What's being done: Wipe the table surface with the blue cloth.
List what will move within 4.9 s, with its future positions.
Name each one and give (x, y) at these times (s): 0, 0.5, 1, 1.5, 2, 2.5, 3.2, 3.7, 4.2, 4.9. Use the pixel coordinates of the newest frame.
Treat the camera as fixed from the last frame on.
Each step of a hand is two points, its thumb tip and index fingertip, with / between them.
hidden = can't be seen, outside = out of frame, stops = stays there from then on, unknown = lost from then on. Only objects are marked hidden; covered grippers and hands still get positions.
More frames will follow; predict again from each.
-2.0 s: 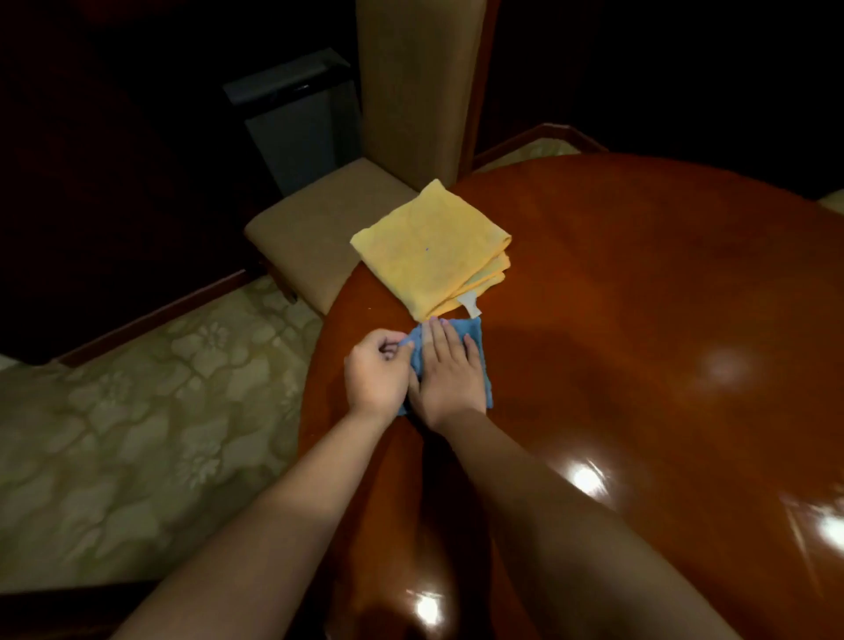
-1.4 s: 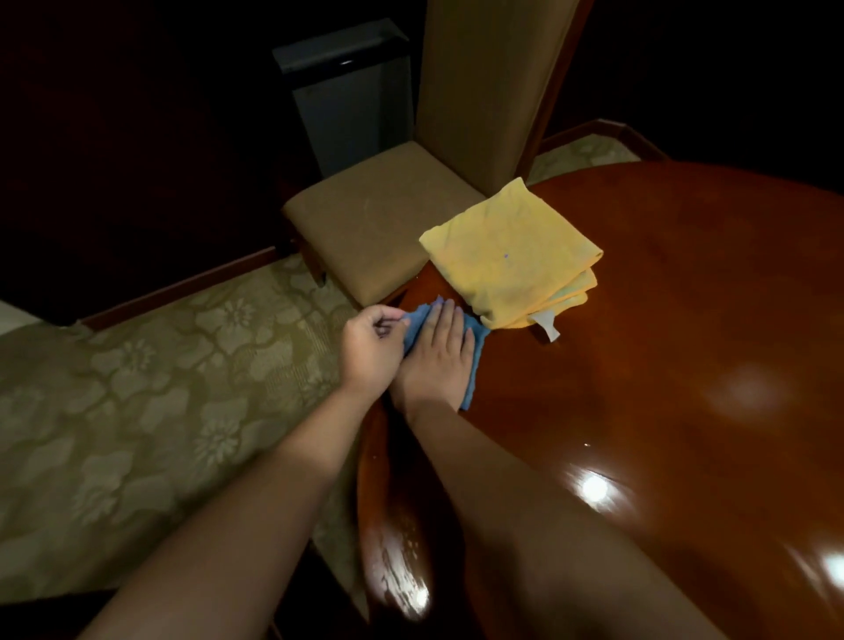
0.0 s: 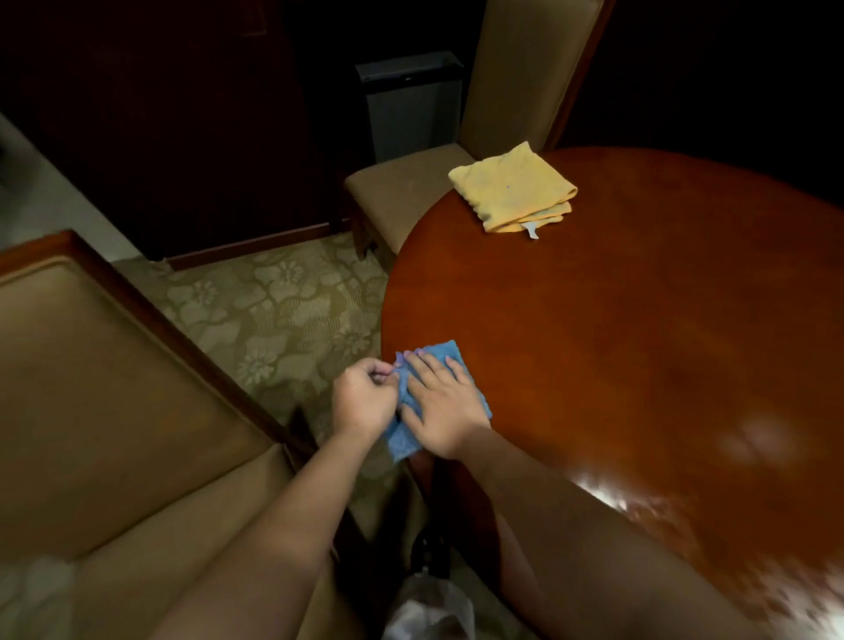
blue cloth: (434, 397) (537, 556) (636, 613) (686, 590) (622, 425) (517, 502) outside (789, 632) (586, 461) (632, 613)
left hand: (392, 374)/(396, 373) (475, 511)/(486, 520) (587, 542)/(597, 558) (672, 508)/(675, 512) (601, 378)/(606, 380) (487, 443)/(489, 456) (702, 589)/(717, 606) (780, 558)/(796, 564) (555, 414)/(559, 413) (621, 552)/(632, 563)
right hand: (403, 402)/(400, 359) (504, 566)/(491, 475) (601, 588)/(620, 541) (634, 533)/(666, 534) (605, 405)/(619, 369) (484, 493)/(497, 431) outside/(683, 616) (756, 595)/(779, 572) (556, 439)/(580, 398) (596, 595)/(602, 556)

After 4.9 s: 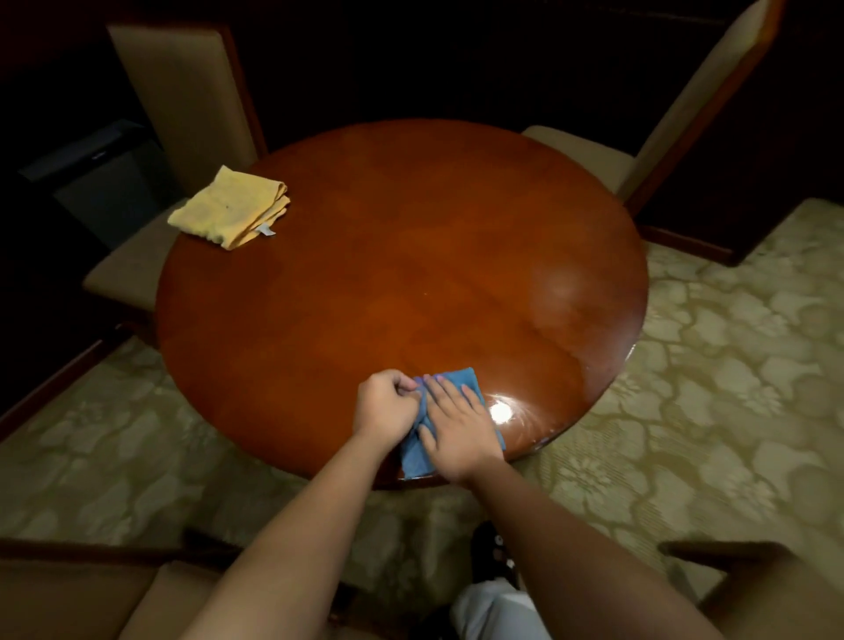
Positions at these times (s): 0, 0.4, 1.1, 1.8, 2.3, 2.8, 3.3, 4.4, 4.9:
blue cloth: (446, 421) (548, 381) (617, 248) (578, 183) (542, 156) (517, 175) (578, 234) (504, 153) (552, 153)
left hand: (414, 391)/(419, 390) (520, 350)/(523, 350) (588, 235)/(595, 231) (552, 168)/(556, 166) (517, 152)/(522, 147) (500, 181)/(505, 170) (571, 246)/(579, 238) (490, 151)/(496, 142) (532, 150)/(539, 143)
right hand: (421, 429)/(427, 408) (521, 383)/(526, 362) (606, 244)/(585, 231) (564, 179)/(549, 172) (536, 151)/(509, 153) (515, 187)/(485, 181) (584, 251)/(547, 248) (501, 165)/(475, 164) (548, 156)/(521, 156)

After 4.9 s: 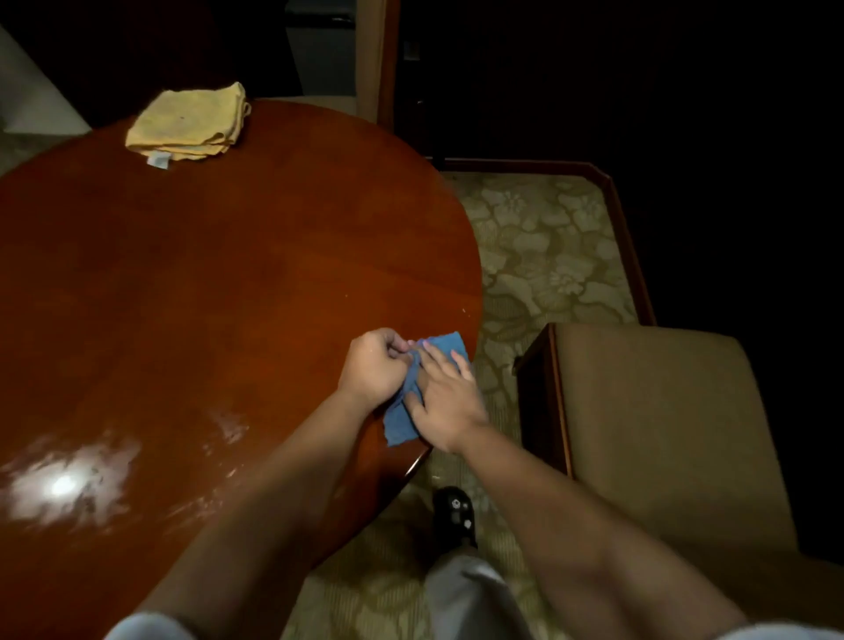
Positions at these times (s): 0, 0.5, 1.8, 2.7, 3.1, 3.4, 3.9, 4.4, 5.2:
blue cloth: (429, 387) (424, 394) (355, 342) (376, 196) (415, 210) (430, 220) (341, 191) (351, 213) (378, 159)
left hand: (405, 353)/(407, 356) (381, 366)/(383, 369) (313, 309)/(313, 310) (347, 167)/(347, 169) (381, 176)/(382, 182) (408, 180)/(408, 182) (321, 154)/(324, 158) (325, 203)/(326, 210) (351, 143)/(353, 137)
right hand: (404, 383)/(406, 343) (402, 377)/(428, 336) (328, 336)/(364, 305) unknown

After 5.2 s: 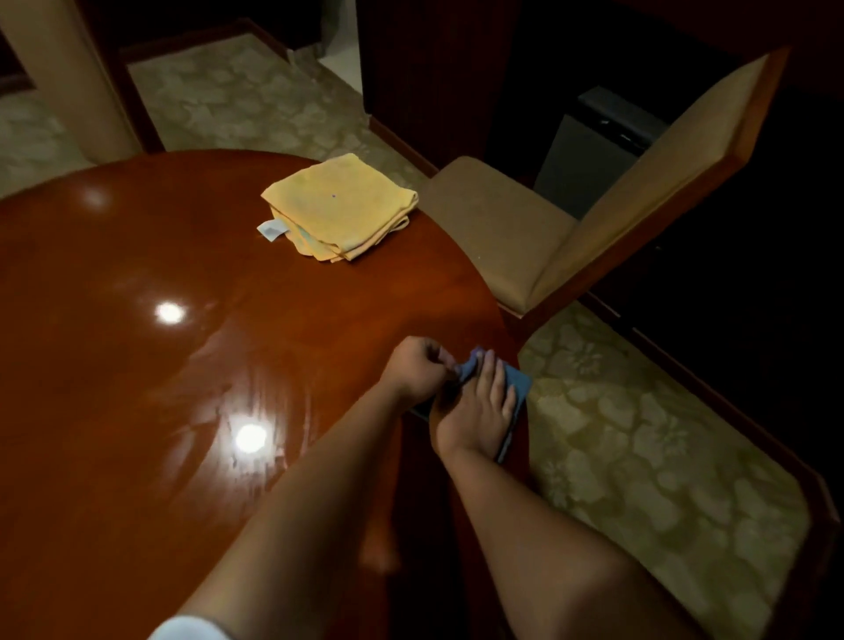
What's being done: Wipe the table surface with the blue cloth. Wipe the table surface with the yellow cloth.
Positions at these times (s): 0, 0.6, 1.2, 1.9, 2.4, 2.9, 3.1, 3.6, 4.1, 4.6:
blue cloth: (475, 402) (403, 269) (431, 390) (427, 272) (413, 269) stops
left hand: (451, 370)/(453, 374) (382, 263)/(383, 264) (400, 396)/(401, 395) (395, 274)/(400, 273) (351, 258)/(353, 262) (356, 259)/(354, 266) (317, 244)/(321, 250) (334, 221)/(322, 227) (315, 188)/(308, 184) (297, 198)/(287, 211)
right hand: (445, 388)/(484, 349) (380, 283)/(387, 230) (397, 402)/(389, 346) (405, 280)/(392, 253) (392, 267)/(392, 248) (394, 248)/(382, 233) (390, 185)/(383, 172) (368, 194)/(383, 182) (368, 152)/(374, 151) (380, 144)/(378, 161)

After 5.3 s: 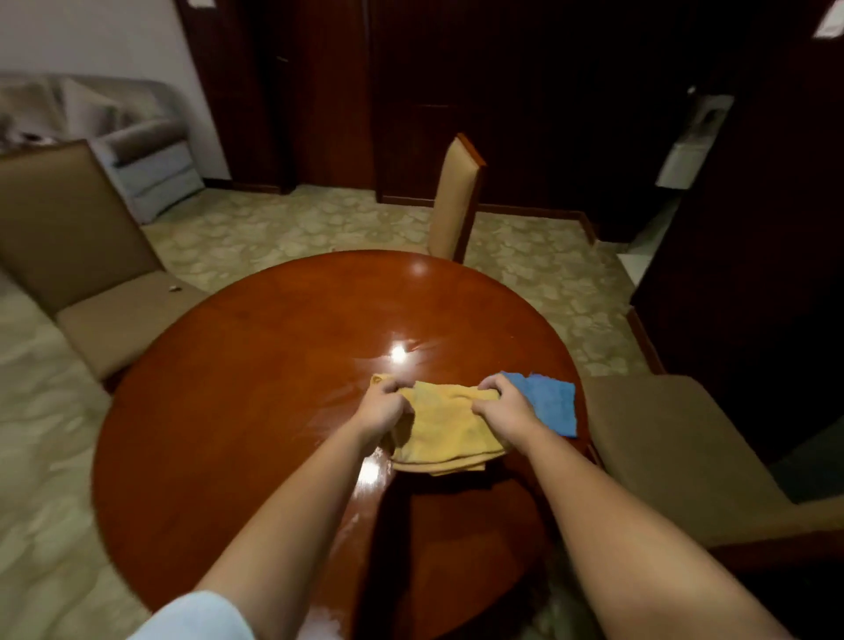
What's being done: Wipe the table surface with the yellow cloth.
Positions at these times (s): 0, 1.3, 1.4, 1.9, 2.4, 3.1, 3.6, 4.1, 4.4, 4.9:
folded yellow cloth: (443, 424) (372, 580) (374, 580) (396, 592) (410, 609) (353, 533) (384, 575) (356, 520) (341, 485) (395, 564)
left hand: (406, 413)/(413, 384) (361, 610)/(320, 585) (357, 608)/(327, 587) (396, 637)/(359, 612) outside/(369, 603) (338, 563)/(326, 508) (407, 610)/(350, 553) (366, 546)/(331, 500) (351, 510)/(321, 468) (410, 574)/(363, 565)
right hand: (475, 406)/(477, 391) (387, 544)/(380, 513) (385, 544)/(376, 512) (416, 606)/(408, 560) (433, 620)/(387, 553) (370, 535)/(346, 488) (400, 598)/(379, 528) (367, 527)/(359, 484) (347, 493)/(345, 451) (411, 579)/(391, 523)

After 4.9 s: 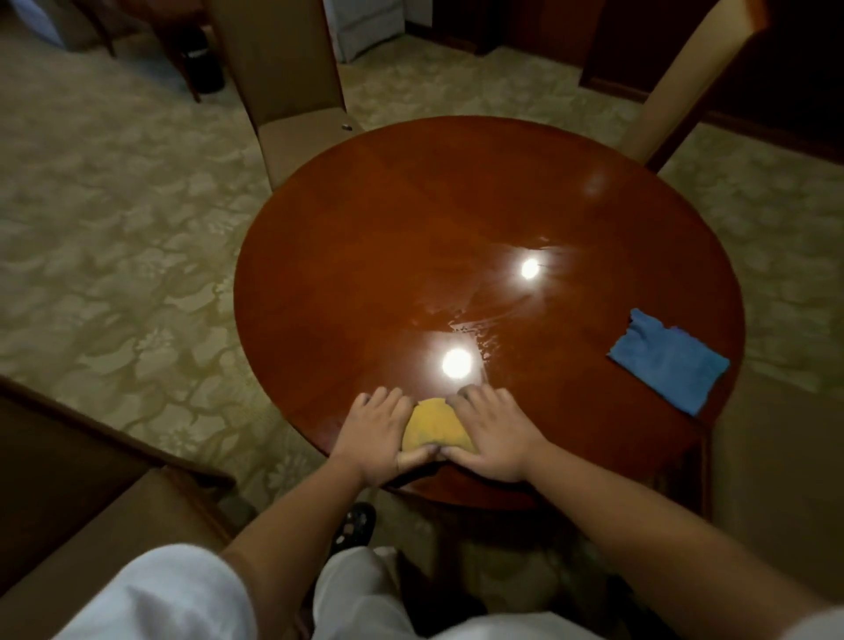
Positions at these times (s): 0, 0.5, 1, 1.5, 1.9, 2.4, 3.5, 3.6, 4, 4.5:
folded yellow cloth: (433, 426) (432, 365) (434, 388) (444, 430) (447, 347) (442, 429) (400, 476) (367, 462) (331, 419) (289, 368)
left hand: (442, 441)/(408, 414) (433, 372)/(405, 349) (434, 389)/(404, 382) (416, 403)/(405, 416) (427, 320)/(416, 331) (418, 405)/(405, 420) (377, 452)/(361, 469) (346, 439)/(331, 457) (307, 400)/(299, 419) (263, 351)/(258, 371)
right hand: (440, 444)/(446, 394) (434, 375)/(450, 347) (441, 406)/(456, 370) (449, 434)/(455, 397) (450, 352)/(466, 328) (447, 437)/(462, 401) (407, 488)/(419, 438) (377, 473)/(387, 424) (338, 424)/(339, 383) (293, 369)/(306, 338)

